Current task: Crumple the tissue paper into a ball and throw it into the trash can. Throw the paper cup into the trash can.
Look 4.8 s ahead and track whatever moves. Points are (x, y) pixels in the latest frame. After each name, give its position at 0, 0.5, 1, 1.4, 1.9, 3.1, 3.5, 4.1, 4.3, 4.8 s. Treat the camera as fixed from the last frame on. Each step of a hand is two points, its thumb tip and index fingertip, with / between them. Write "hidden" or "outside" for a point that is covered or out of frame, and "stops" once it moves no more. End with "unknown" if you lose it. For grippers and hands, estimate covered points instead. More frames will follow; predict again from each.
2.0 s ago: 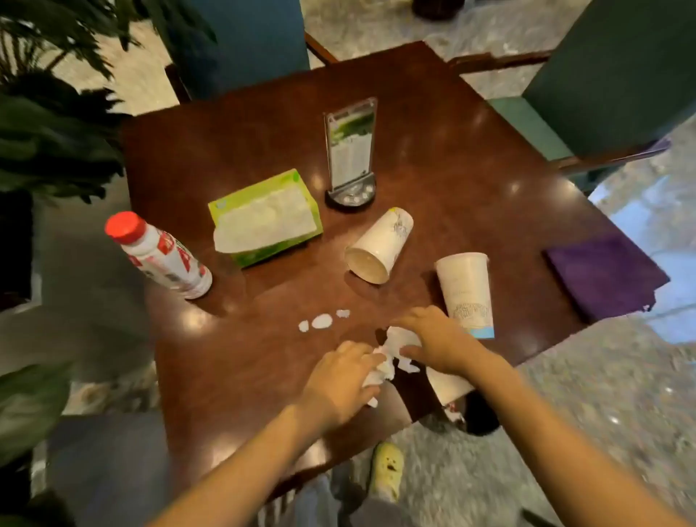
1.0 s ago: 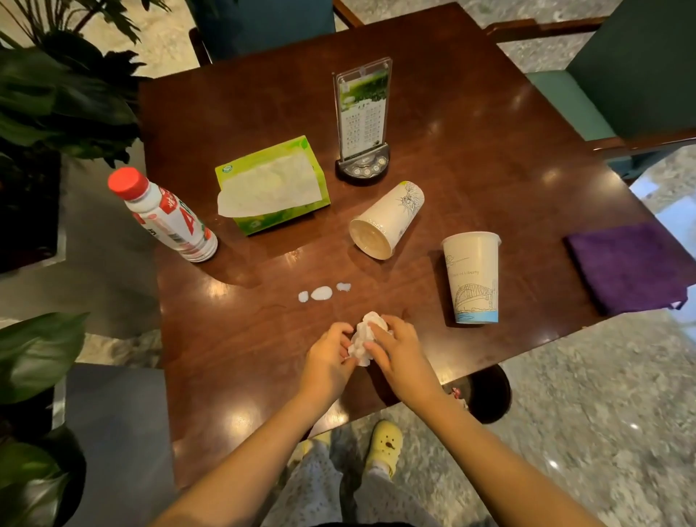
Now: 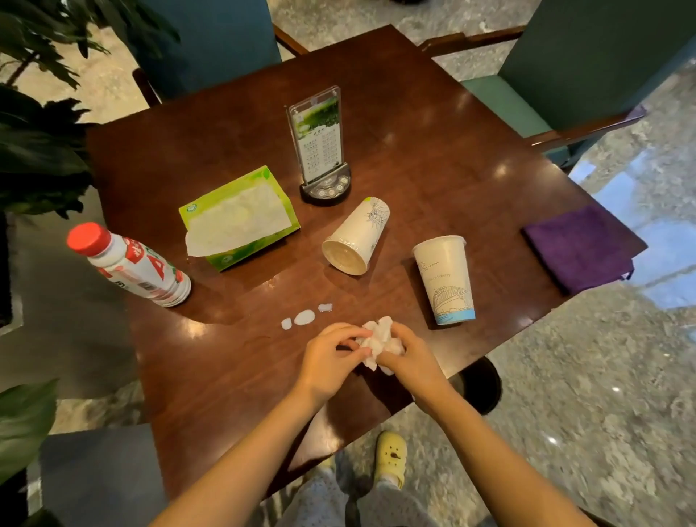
crumpled white tissue paper: (380, 344) (394, 337) (458, 341) (507, 357) (521, 396) (452, 376) stops
paper cup with blue base: (445, 279) (445, 279) (445, 279) (455, 276) (549, 284) (558, 292) (592, 309) (492, 375) (480, 376) (465, 390)
left hand: (370, 349)/(374, 334) (386, 341)/(392, 325) (433, 287)/(434, 263) (483, 283)/(439, 267) (574, 300)/(551, 264) (593, 308)/(578, 273) (586, 301)/(573, 273) (541, 306)/(533, 273) stops
right hand: (371, 347)/(368, 328) (394, 338)/(391, 315) (475, 332)/(474, 323) (545, 352)/(545, 346) (564, 395)/(559, 396) (605, 322)/(604, 307) (612, 327)/(618, 312) (497, 380)/(509, 391) (484, 380)/(501, 388) (502, 370)/(508, 370)

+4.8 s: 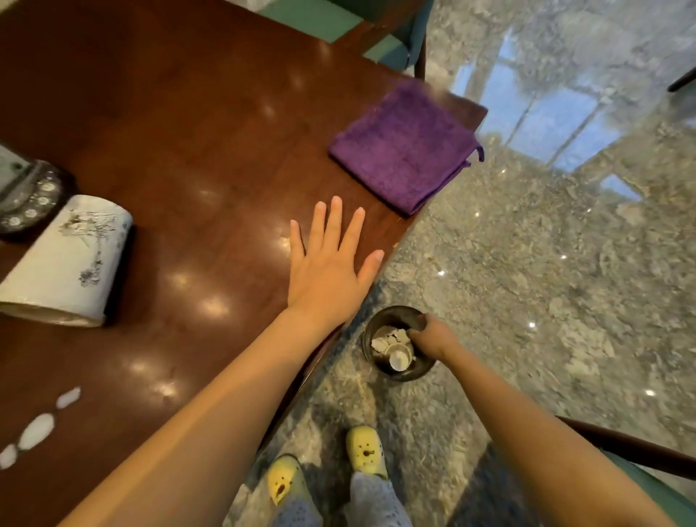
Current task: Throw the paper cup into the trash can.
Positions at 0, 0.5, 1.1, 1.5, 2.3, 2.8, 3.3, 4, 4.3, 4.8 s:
paper cup with tree drawing: (68, 261) (68, 261) (91, 280) (122, 233) (462, 305) (419, 345) (403, 337) (406, 352) stops
left hand: (377, 251)/(358, 206) (278, 370)/(273, 306) (239, 391)/(228, 335) (242, 387)/(230, 332) (387, 256)/(379, 213) (388, 250)/(379, 208) (386, 249)/(381, 206) (387, 250)/(380, 206) (366, 280)/(360, 234) (166, 318)/(175, 298)
right hand: (407, 330)/(417, 324) (277, 315)/(301, 301) (122, 263)/(30, 238) (143, 259)/(116, 203) (451, 324)/(465, 304) (406, 343)/(438, 346) (395, 342)/(427, 334) (410, 345)/(419, 337) (402, 326)/(405, 327) (251, 294)/(278, 280)

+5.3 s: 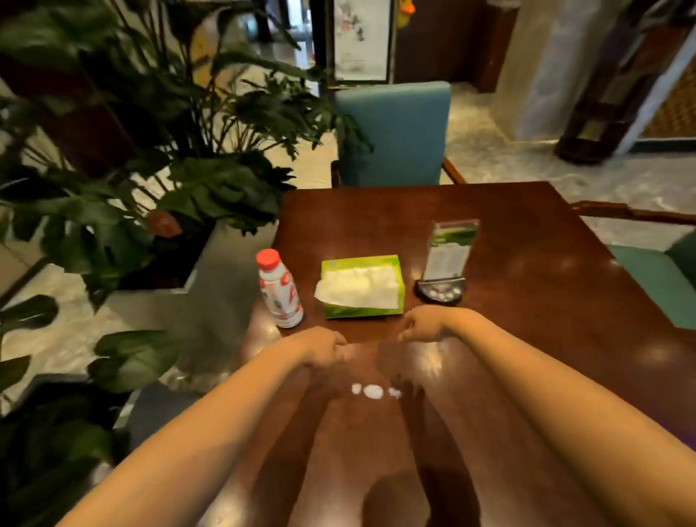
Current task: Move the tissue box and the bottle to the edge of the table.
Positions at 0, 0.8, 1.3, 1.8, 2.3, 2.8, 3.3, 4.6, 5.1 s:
green tissue box: (361, 287) (368, 294) (351, 233) (320, 211) (317, 221) stops
white bottle with red cap: (280, 290) (280, 290) (280, 290) (280, 290) (280, 290) (280, 290) (279, 287) (374, 208) (366, 197)
acrylic menu stand with black base: (448, 262) (448, 262) (448, 262) (448, 262) (448, 262) (448, 262) (448, 262) (446, 266) (416, 206)
left hand: (349, 351)/(348, 337) (343, 281)/(333, 281) (327, 216)/(317, 213) (301, 201)/(298, 201) (299, 222)/(295, 214) (287, 240)/(283, 227) (277, 308)/(281, 291) (387, 212)/(372, 190) (378, 202)/(363, 182)
right hand: (398, 339)/(406, 343) (379, 275)/(395, 284) (368, 224)/(373, 235) (344, 192)/(343, 201) (340, 216)/(340, 214) (325, 240)/(329, 221) (272, 291)/(265, 264) (453, 227)/(453, 226) (426, 176)/(422, 175)

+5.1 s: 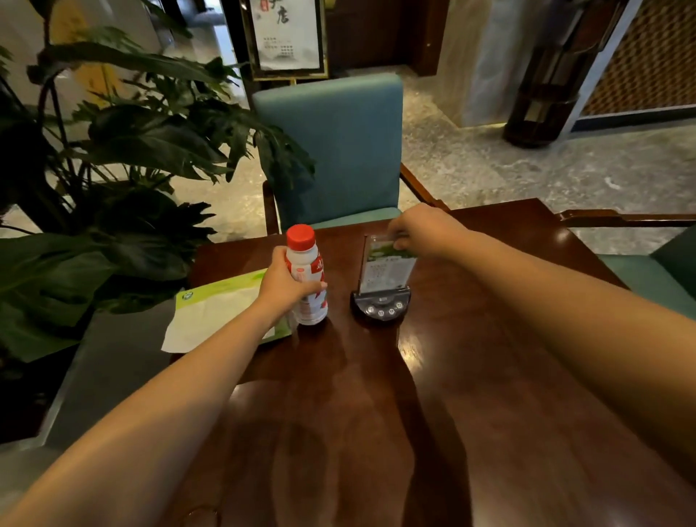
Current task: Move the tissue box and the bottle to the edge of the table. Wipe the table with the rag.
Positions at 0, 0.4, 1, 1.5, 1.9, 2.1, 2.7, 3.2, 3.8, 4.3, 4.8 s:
purple rag: hidden hidden hidden outside outside outside outside outside outside (340, 522) outside
left hand: (326, 283)/(299, 250) (326, 295)/(297, 263) (306, 322)/(285, 323) outside/(415, 525) outside outside outside outside outside (275, 505)/(282, 479) outside
right hand: (397, 242)/(389, 237) (379, 236)/(376, 232) (402, 309)/(399, 278) outside outside outside outside outside outside (376, 491)/(360, 463) outside

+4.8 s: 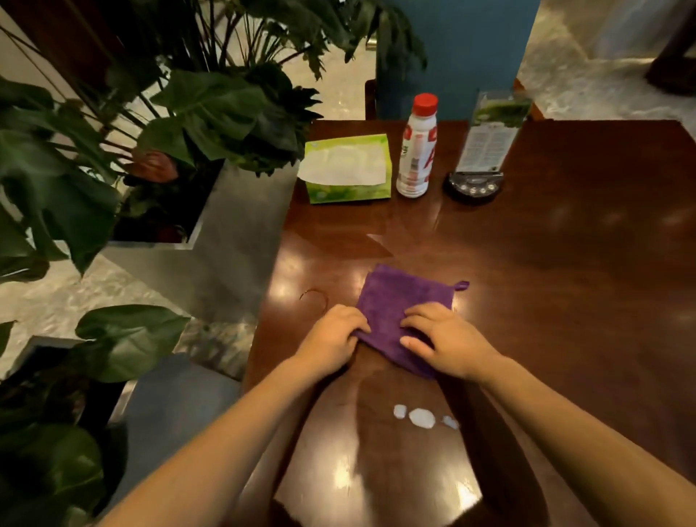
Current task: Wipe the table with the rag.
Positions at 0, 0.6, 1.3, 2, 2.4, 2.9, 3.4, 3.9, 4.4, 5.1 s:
purple rag: (402, 315) (399, 271) (403, 298) (310, 299) (426, 300) (538, 407) (429, 403) (390, 393) (428, 412) (405, 452)
left hand: (352, 338)/(366, 335) (296, 359)/(274, 333) (295, 389)/(269, 362) (294, 390)/(269, 366) (297, 393)/(268, 359) (296, 395)/(267, 358) (294, 393)/(267, 357) (294, 396)/(269, 360) (297, 448)/(271, 400) (295, 445)/(271, 405)
right hand: (400, 341)/(398, 323) (367, 279)/(380, 246) (379, 310)/(375, 280) (288, 320)/(284, 289) (401, 313)/(399, 278) (507, 407)/(508, 367) (386, 395)/(409, 360) (362, 391)/(368, 353) (431, 404)/(422, 381) (375, 482)/(365, 434)

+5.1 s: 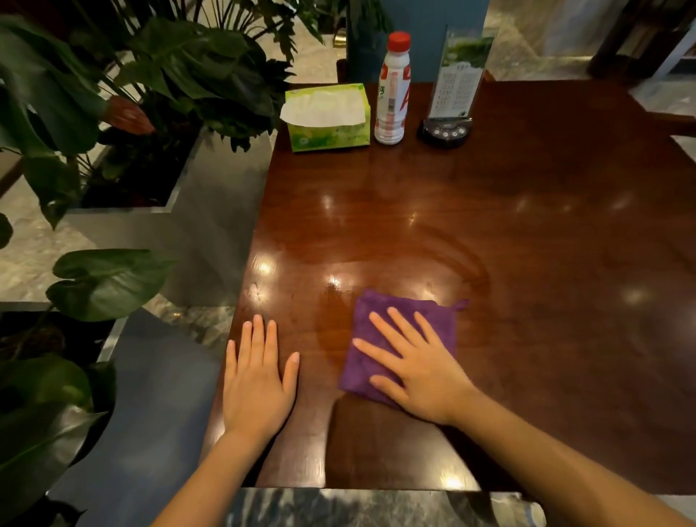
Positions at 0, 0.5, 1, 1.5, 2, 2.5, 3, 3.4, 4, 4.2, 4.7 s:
purple rag: (399, 348) (372, 267) (283, 324) (442, 336) (458, 402) (299, 410) (246, 466) (265, 434) (379, 404) (358, 393) (336, 322)
left hand: (294, 351)/(266, 326) (295, 352)/(266, 324) (285, 442)/(256, 411) (286, 450)/(254, 412) (282, 446)/(252, 416) (236, 479)/(224, 423) (212, 447)/(191, 431) (239, 416)/(242, 387) (337, 418)/(338, 397) (321, 380)/(316, 365) (243, 418)/(215, 383)
right hand: (373, 378)/(360, 340) (338, 273)/(340, 244) (255, 348)/(241, 318) (416, 353)/(403, 320) (408, 397)/(428, 365) (260, 418)/(274, 381) (240, 459)/(236, 411) (294, 398)/(294, 376) (414, 407)/(416, 394) (359, 405)/(349, 360) (326, 344)/(322, 320)

